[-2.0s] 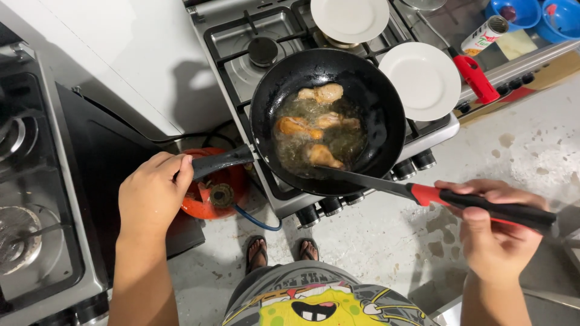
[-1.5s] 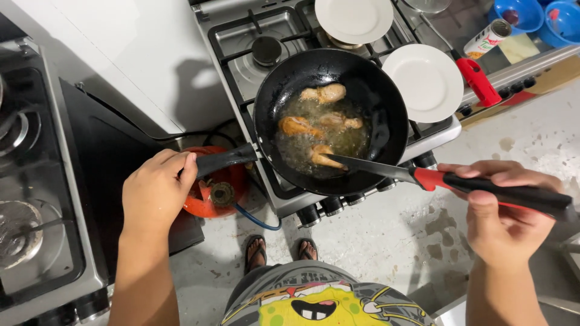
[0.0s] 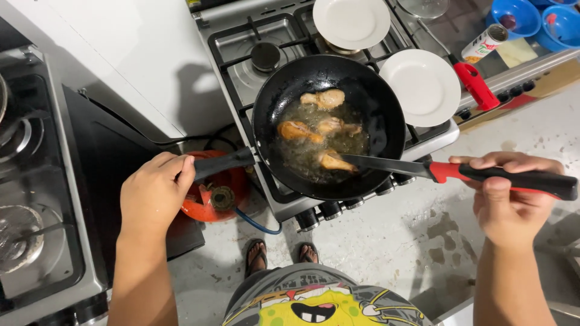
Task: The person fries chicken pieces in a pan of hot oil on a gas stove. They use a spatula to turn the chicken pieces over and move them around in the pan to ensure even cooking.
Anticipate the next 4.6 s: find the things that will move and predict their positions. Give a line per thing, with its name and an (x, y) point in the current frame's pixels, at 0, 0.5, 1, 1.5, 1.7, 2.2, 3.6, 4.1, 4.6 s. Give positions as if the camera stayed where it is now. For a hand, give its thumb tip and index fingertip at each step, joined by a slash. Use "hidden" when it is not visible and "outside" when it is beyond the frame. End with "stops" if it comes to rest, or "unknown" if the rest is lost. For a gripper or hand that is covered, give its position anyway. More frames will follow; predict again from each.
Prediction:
long knife with red and black handle: (444, 171) (460, 182) (441, 179) (436, 181) (436, 184) (438, 187) (430, 184) (451, 184) (442, 189)
right hand: (495, 175)/(512, 172) (525, 190)/(533, 189) (485, 186)/(502, 180) (479, 191)/(492, 185) (481, 194)/(491, 189) (485, 201)/(497, 195) (481, 211)/(459, 178) (503, 210)/(476, 173) (489, 209)/(458, 178)

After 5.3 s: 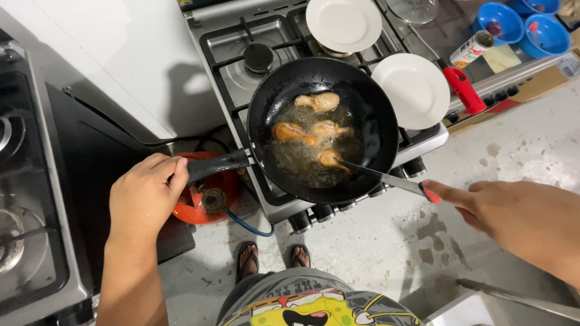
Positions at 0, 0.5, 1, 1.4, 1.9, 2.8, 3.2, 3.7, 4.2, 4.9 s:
long knife with red and black handle: (420, 189) (418, 191) (426, 199) (411, 192) (444, 203) (451, 227) (419, 219) (459, 258) (470, 270) (432, 207)
fried chicken drumstick: (331, 159) (331, 160) (334, 166) (321, 165) (337, 175) (342, 179) (327, 164) (355, 181) (357, 181) (324, 161)
right hand: (465, 214)/(431, 180) (458, 216)/(425, 186) (470, 224)/(446, 192) (452, 216)/(428, 188) (492, 233)/(467, 204) (502, 271)/(482, 237) (459, 269)/(443, 237) (494, 316)/(487, 276) outside/(500, 294) (477, 243)/(468, 213)

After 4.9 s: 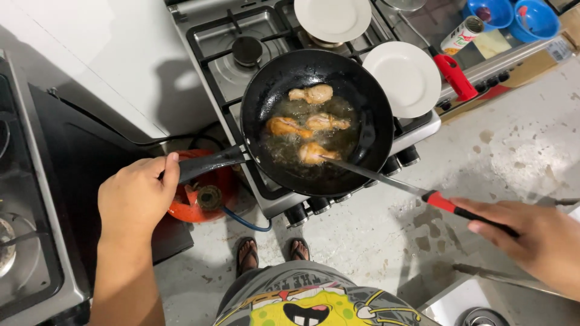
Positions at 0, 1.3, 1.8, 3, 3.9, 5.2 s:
long knife with red and black handle: (423, 194) (402, 183) (396, 179) (430, 186) (421, 176) (390, 194)
fried chicken drumstick: (315, 154) (314, 150) (313, 150) (330, 161) (310, 154) (310, 156)
right hand: (467, 226)/(458, 197) (452, 210)/(435, 186) (436, 200)/(421, 178) (471, 209)/(462, 188) (460, 196)/(453, 178) (429, 224)/(420, 199)

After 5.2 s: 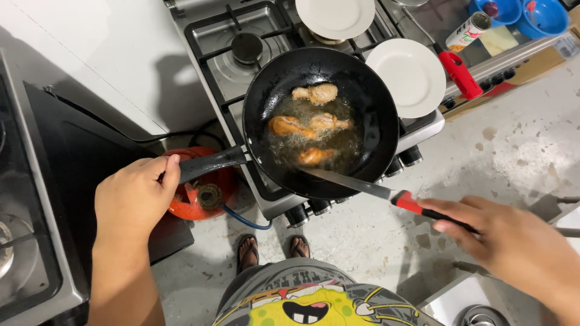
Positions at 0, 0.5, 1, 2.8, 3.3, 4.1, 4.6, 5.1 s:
long knife with red and black handle: (394, 197) (428, 200) (397, 210) (425, 118) (419, 116) (386, 105) (389, 102) (391, 105)
black frying pan: (321, 123) (323, 124) (316, 129) (305, 113) (309, 117) (303, 117) (297, 115) (298, 115)
fried chicken drumstick: (314, 157) (315, 161) (310, 168) (306, 157) (306, 157) (297, 158) stops
left hand: (174, 158)/(169, 170) (174, 157)/(169, 167) (157, 149)/(151, 169) (207, 188)/(167, 180) (202, 184)/(164, 177) (191, 189)/(154, 188) stops
right hand: (434, 229)/(426, 202) (474, 232)/(465, 203) (441, 241)/(434, 215) (474, 120)/(450, 102) (467, 109)/(439, 98) (430, 90)/(409, 89) (438, 86)/(409, 85) (438, 92)/(410, 88)

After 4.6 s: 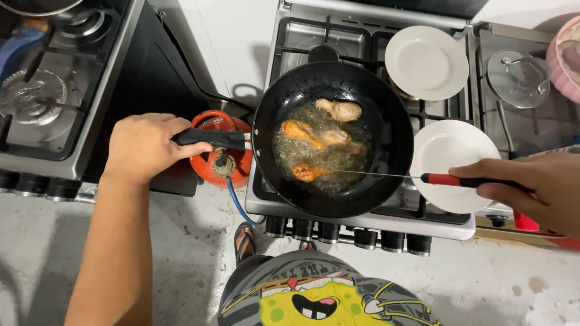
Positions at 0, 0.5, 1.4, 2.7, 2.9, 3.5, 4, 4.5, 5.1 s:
long knife with red and black handle: (426, 177) (425, 181) (432, 184) (431, 195) (433, 197) (410, 205) (417, 191) (429, 193) (417, 188)
right hand: (482, 190)/(455, 174) (478, 195)/(454, 177) (487, 199)/(461, 178) (488, 215)/(464, 191) (487, 219)/(464, 190) (457, 227)/(433, 196) (465, 200)/(451, 185) (492, 213)/(466, 188) (467, 204)/(445, 182)

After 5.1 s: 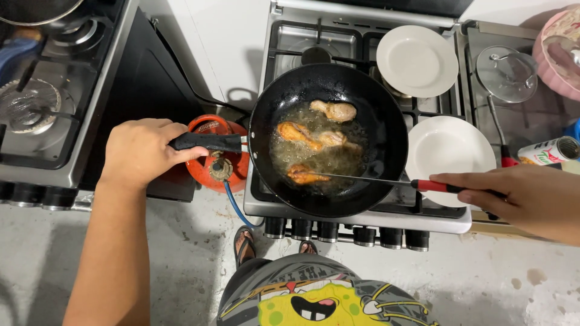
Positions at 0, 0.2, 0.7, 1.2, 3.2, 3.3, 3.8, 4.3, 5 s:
long knife with red and black handle: (412, 184) (409, 187) (396, 194) (386, 204) hidden (392, 202) (411, 208) (399, 203) (397, 205)
right hand: (461, 198)/(439, 177) (458, 201)/(435, 181) (439, 213)/(421, 192) (423, 223)/(406, 200) unknown

